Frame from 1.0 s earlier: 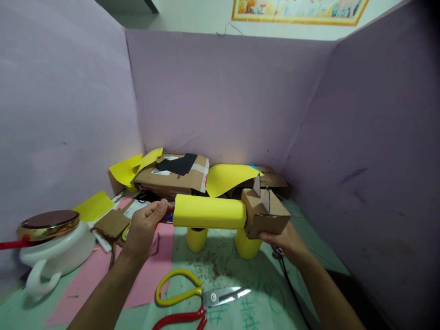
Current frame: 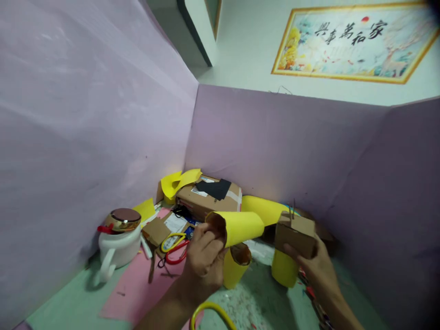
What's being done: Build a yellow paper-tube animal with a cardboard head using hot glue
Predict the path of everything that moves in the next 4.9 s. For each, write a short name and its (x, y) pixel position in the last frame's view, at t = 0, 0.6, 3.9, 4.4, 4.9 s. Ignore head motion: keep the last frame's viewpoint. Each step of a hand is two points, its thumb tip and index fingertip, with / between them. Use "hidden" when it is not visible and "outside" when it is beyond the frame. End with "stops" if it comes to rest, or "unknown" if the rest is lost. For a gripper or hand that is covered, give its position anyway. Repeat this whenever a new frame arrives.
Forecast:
long yellow paper-covered tube: (235, 227) (304, 314) hidden hidden outside
cardboard animal head: (303, 247) (291, 231) stops
left hand: (222, 244)/(232, 253) (252, 290)/(256, 297) unknown

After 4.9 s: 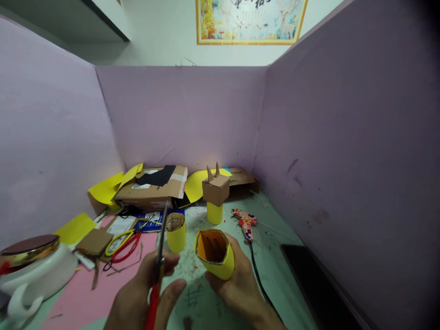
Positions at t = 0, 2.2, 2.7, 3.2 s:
long yellow paper-covered tube: (215, 253) (216, 264) stops
right hand: (210, 270)/(213, 237) (213, 295)/(206, 252) unknown

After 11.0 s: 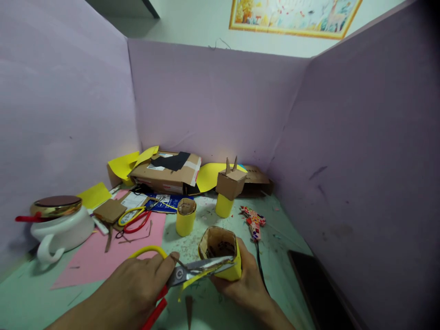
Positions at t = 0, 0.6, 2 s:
left hand: (150, 276)/(175, 269) (146, 278)/(174, 258) (139, 278)/(169, 261)

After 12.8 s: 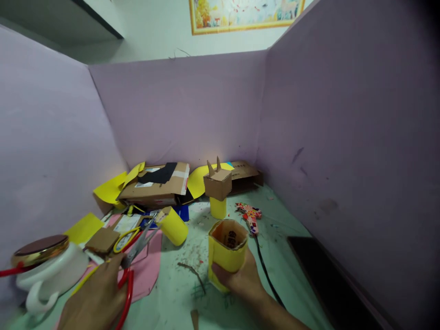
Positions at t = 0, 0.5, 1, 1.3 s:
long yellow paper-covered tube: (226, 254) (231, 252) (210, 251) (219, 257)
large scissors with yellow and red handles: (128, 259) (110, 269) (110, 266) (111, 264)
short yellow paper-covered tube: (173, 226) (156, 227) (167, 244) (167, 244)
left hand: (126, 273)/(131, 261) (107, 276)/(112, 270) unknown
right hand: (213, 263)/(221, 231) (217, 260)/(226, 247) (204, 256)/(211, 238) (215, 265)/(214, 245)

